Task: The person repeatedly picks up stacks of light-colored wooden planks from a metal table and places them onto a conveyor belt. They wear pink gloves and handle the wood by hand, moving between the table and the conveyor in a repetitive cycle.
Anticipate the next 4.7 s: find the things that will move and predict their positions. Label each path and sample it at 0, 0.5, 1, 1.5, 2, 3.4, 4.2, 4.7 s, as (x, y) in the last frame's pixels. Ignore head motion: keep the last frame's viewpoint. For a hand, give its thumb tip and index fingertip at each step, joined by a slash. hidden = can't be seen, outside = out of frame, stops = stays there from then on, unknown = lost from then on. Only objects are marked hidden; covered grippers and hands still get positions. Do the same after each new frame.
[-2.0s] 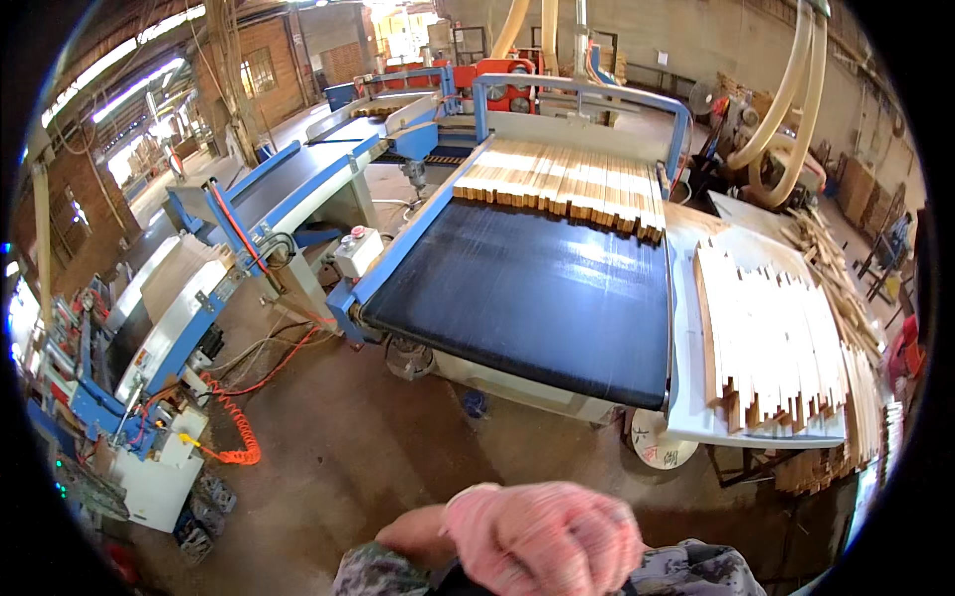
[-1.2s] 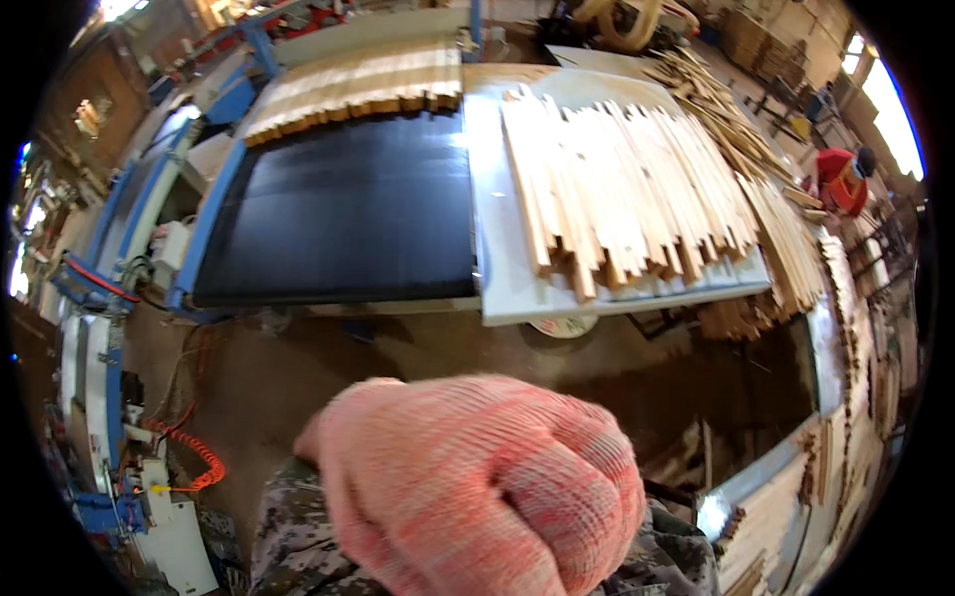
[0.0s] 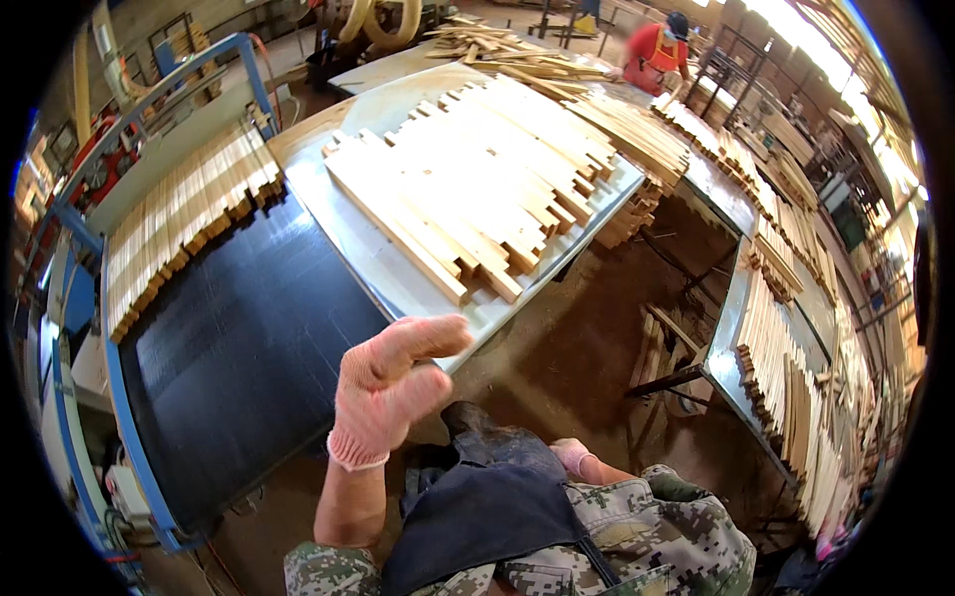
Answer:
wide batch of pale wooden planks: (470, 179) (470, 179) (493, 125) (479, 120) (478, 141) (473, 153) (452, 150) (346, 205)
left hand: (448, 366)/(456, 327) (398, 292)/(364, 271) (399, 252)/(363, 242) (412, 253)/(375, 241) (417, 244)/(375, 234) (415, 248)/(372, 243) (425, 246)/(372, 239) (293, 317)/(253, 308)
right hand: (546, 454)/(545, 456) (604, 315)/(609, 318) (573, 137)/(589, 122) (559, 113)/(569, 114) (563, 114)/(571, 125) (562, 115)/(571, 125) (565, 114)/(575, 131) (505, 150)/(521, 162)

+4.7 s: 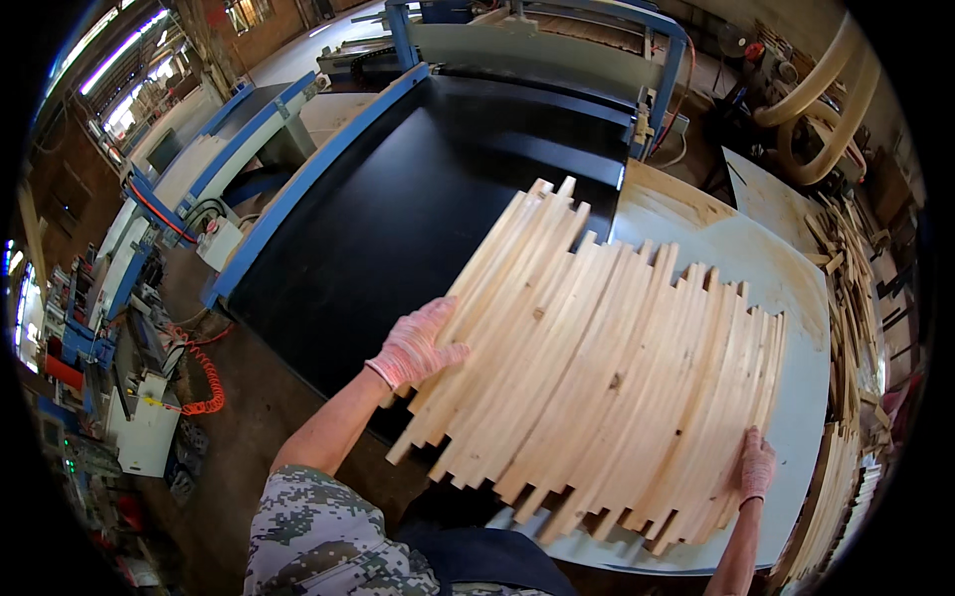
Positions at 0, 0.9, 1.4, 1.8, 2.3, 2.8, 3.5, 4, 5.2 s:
wide batch of pale wooden planks: (597, 372) (429, 278) (474, 285) hidden hidden hidden hidden hidden hidden
left hand: (467, 350)/(453, 297) (305, 231)/(293, 218) (426, 245)/(440, 220) (608, 575)/(617, 569) (547, 519)/(538, 509) (650, 594)/(651, 591) outside outside outside
right hand: (757, 429)/(753, 447) (511, 335)/(541, 348) (463, 439)/(464, 430) outside outside outside outside outside outside

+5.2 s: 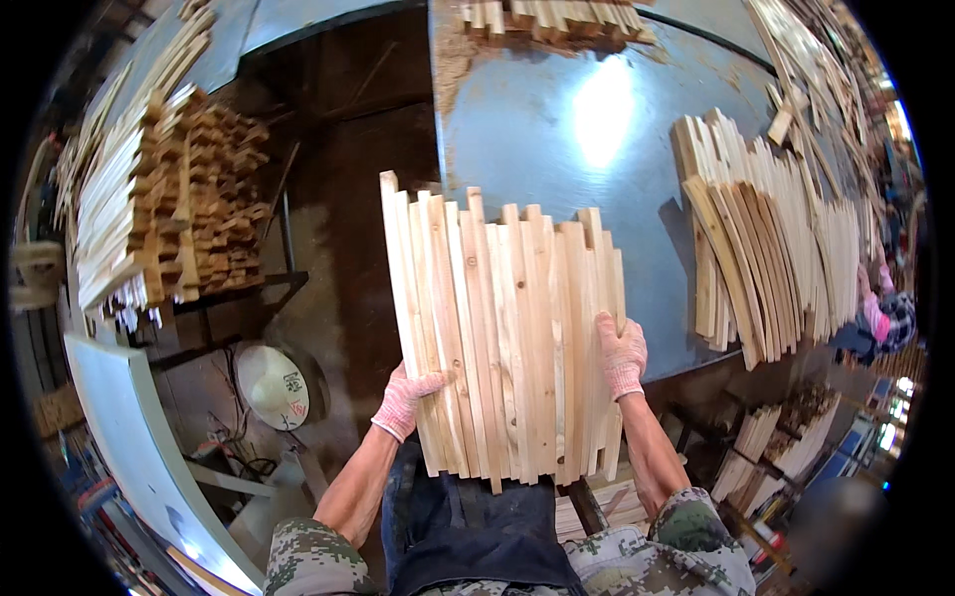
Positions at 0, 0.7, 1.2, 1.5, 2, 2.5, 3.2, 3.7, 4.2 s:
batch of pale knotty wooden planks: (507, 343) (233, 470) (224, 543) (198, 529) (179, 514) (180, 523) (180, 487) (162, 507) (156, 492)
left hand: (447, 377)/(442, 354) (265, 573)/(244, 533) (237, 578)/(242, 566) (206, 562)/(212, 553) (190, 545)/(196, 545) (193, 558)/(198, 555) (228, 580)/(216, 586) outside outside
right hand: (602, 315)/(615, 320) (252, 398)/(304, 376) (171, 506)/(166, 473) (154, 498)/(148, 467) (136, 485)/(131, 454) (136, 487)/(131, 458) (136, 487)/(112, 460) (197, 552)/(178, 543) (199, 555)/(178, 542)

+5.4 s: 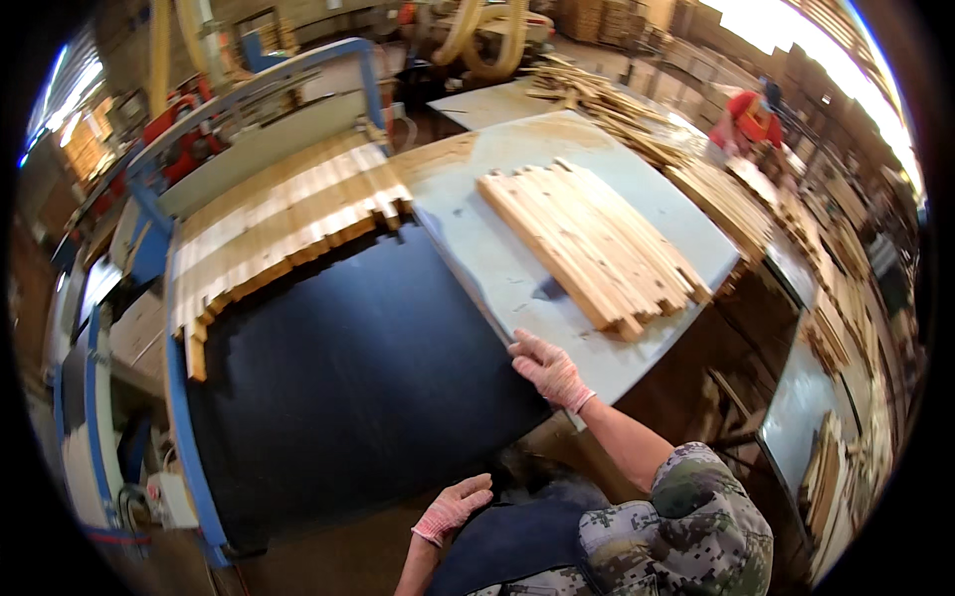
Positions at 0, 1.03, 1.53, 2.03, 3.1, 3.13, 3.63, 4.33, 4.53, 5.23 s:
left hand: (490, 491)/(487, 477) (662, 430)/(654, 424) (716, 420)/(703, 417) (757, 364)/(745, 364) (792, 287)/(784, 292) (794, 285)/(787, 291) (797, 257)/(788, 262) (792, 224)/(783, 217) (792, 219)/(783, 210) (796, 229)/(792, 230)
right hand: (517, 361)/(517, 334) (675, 486)/(669, 491) (632, 518)/(624, 525) (732, 439)/(733, 443) (772, 311)/(768, 314) (774, 307)/(770, 310) (792, 284)/(789, 288) (795, 231)/(799, 230) (794, 228)/(799, 223) (797, 226)/(797, 230)

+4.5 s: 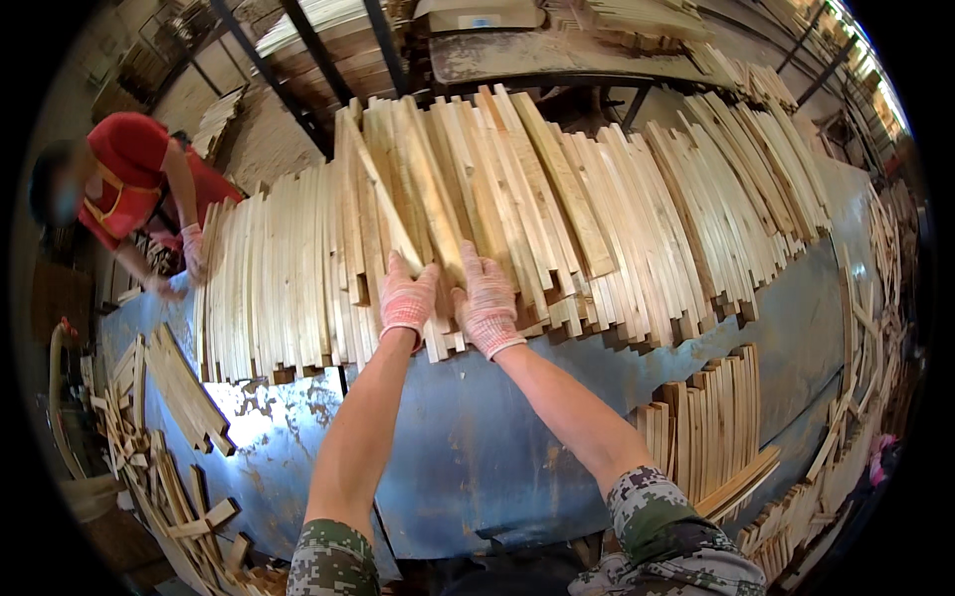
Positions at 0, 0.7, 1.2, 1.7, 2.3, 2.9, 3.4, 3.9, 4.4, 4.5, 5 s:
batch of tan wooden planks: (463, 201) (463, 201) (463, 201) (463, 201) (465, 199) (468, 211) (472, 259) (502, 357) (507, 385) (490, 398) (362, 489)
yellowish wooden planks, small handful: (430, 194) (482, 235) (725, 478) (705, 490) (729, 470) (729, 470) (729, 470) hidden hidden hidden hidden
left hand: (437, 268)/(393, 256) (463, 378)/(458, 346) (502, 502)/(501, 478) (485, 481)/(482, 460) (379, 303)/(335, 275) (388, 306)/(337, 263) (404, 374)/(350, 331) (407, 396)/(402, 407) (420, 440)/(412, 420) (416, 459)/(404, 439) outside/(311, 570)
right hand: (463, 292)/(470, 244) (462, 329)/(476, 309) (664, 500)/(696, 503) (660, 515)/(700, 504) (603, 268)/(622, 246) (567, 233)/(579, 213) (567, 290)/(593, 273) (623, 365)/(614, 365) (604, 374)/(598, 366) (601, 386)/(593, 379) (500, 478)/(493, 454)

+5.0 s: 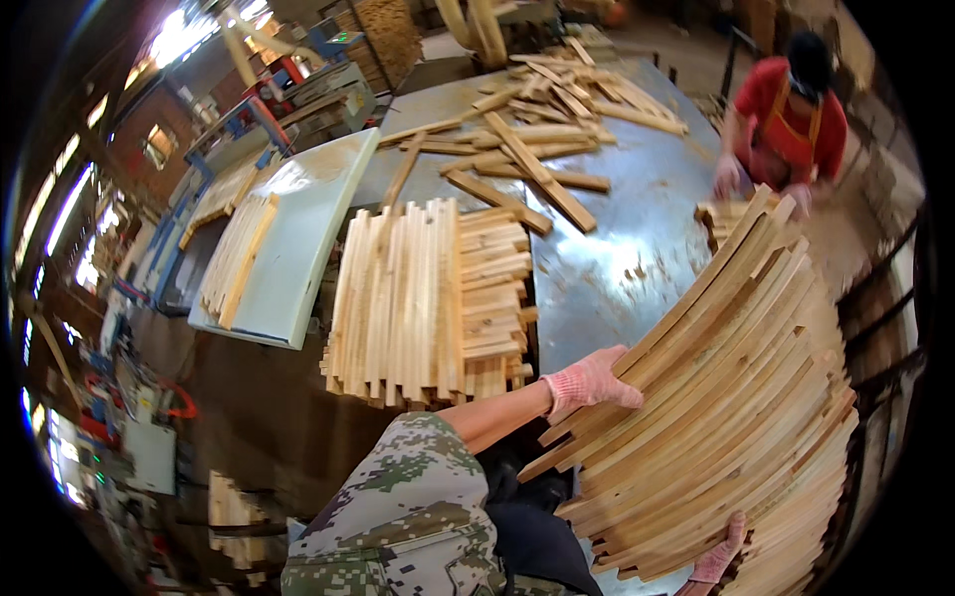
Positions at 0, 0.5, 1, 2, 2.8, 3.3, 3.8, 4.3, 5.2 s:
batch of pale knotty wooden planks: (239, 256) (239, 256) (239, 256) (239, 256) (239, 256) (260, 274) (244, 270) (243, 266) (259, 254)
batch of tan wooden planks: (701, 410) (422, 273) (281, 285) (287, 276) (279, 269) (291, 269) (283, 258) (283, 263) (295, 263)
left hand: (639, 402)/(631, 356) (343, 335)/(350, 293) (247, 320)/(262, 306) (264, 268)/(264, 271) (249, 280)/(249, 278) (226, 273)/(221, 273) (217, 271)/(211, 275) (218, 266)/(211, 270) (223, 263)/(226, 265)
right hand: (742, 516)/(732, 505) (583, 383)/(604, 345) (374, 306)/(400, 284) (328, 281)/(334, 285) (322, 269)/(332, 270) (318, 270)/(326, 272) (308, 236)/(331, 238) (317, 259)/(342, 249) (318, 381)/(336, 381)

